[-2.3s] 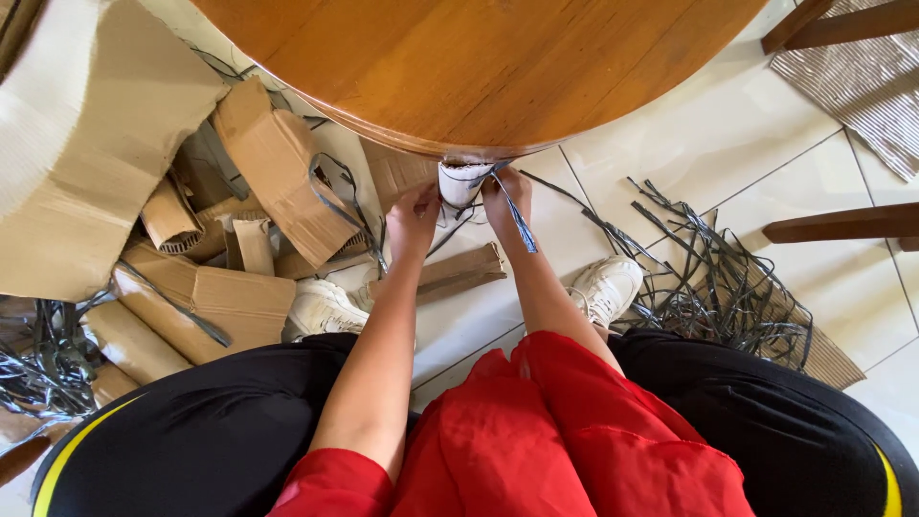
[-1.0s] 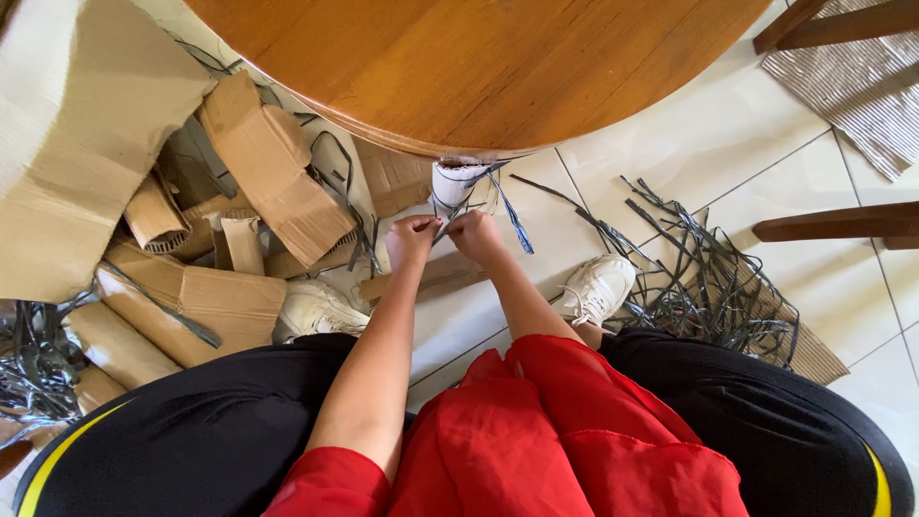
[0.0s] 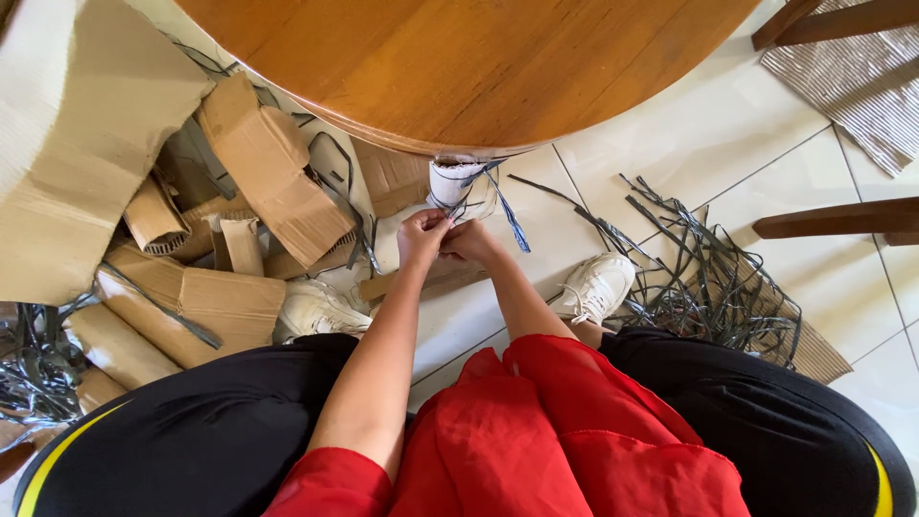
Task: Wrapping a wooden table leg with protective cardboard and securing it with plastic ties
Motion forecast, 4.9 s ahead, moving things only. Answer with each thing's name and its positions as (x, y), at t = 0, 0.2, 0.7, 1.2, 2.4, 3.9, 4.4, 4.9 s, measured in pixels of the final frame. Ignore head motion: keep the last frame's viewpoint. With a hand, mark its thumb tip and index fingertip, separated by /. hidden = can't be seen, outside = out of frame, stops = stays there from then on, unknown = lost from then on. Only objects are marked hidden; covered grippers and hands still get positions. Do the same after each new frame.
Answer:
left hand: (450, 221)/(445, 216) (447, 222)/(443, 217) (449, 225)/(446, 220) (452, 228)/(452, 222) (452, 232)/(453, 227) (451, 237)/(454, 227) (447, 235)/(449, 229) (444, 238)/(446, 234)
right hand: (443, 249)/(439, 247) (450, 230)/(450, 219) (456, 214)/(462, 209) (459, 217)/(466, 211) (462, 208)/(469, 209) (470, 215)/(463, 211) (464, 219)/(461, 224) (472, 210)/(472, 227)

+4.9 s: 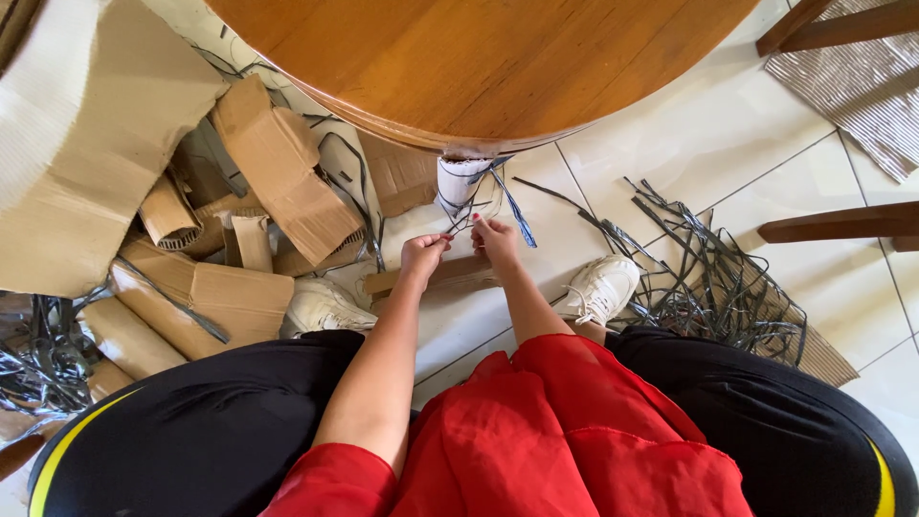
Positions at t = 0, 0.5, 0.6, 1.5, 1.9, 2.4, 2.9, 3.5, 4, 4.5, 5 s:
left hand: (447, 243)/(450, 239) (439, 247)/(447, 245) (438, 248)/(447, 246) (434, 242)/(442, 238) (431, 239)/(439, 237) (432, 242)/(442, 243) (434, 245)/(443, 243) (432, 243)/(439, 240) (432, 242)/(438, 239) (429, 234)/(431, 232) (430, 229)/(433, 226)

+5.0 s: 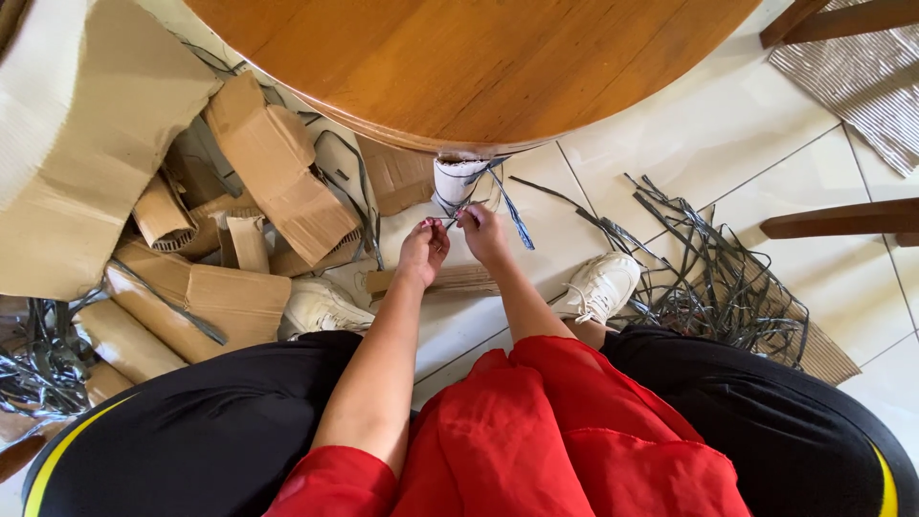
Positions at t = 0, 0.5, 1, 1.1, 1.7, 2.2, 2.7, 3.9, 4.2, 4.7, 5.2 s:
left hand: (428, 223)/(431, 220) (423, 211)/(427, 209) (423, 212)/(427, 207) (424, 211)/(428, 207) (426, 211)/(431, 210) (432, 211)/(441, 213) (442, 223)/(449, 210) (447, 225)/(446, 212) (445, 223)/(445, 213) (449, 228)/(445, 214) (440, 217)/(445, 213)

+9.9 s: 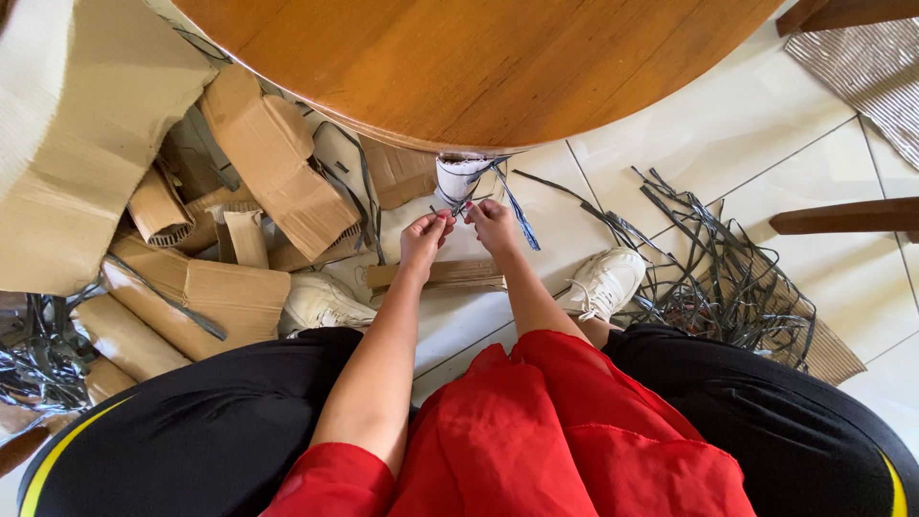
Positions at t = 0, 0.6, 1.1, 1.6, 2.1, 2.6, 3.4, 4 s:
left hand: (443, 217)/(448, 212) (430, 212)/(440, 210) (451, 225)/(460, 219) (459, 221)/(458, 216) (469, 213)/(467, 214) (459, 214)/(463, 212) (457, 215)/(466, 208) (459, 219)/(459, 217)

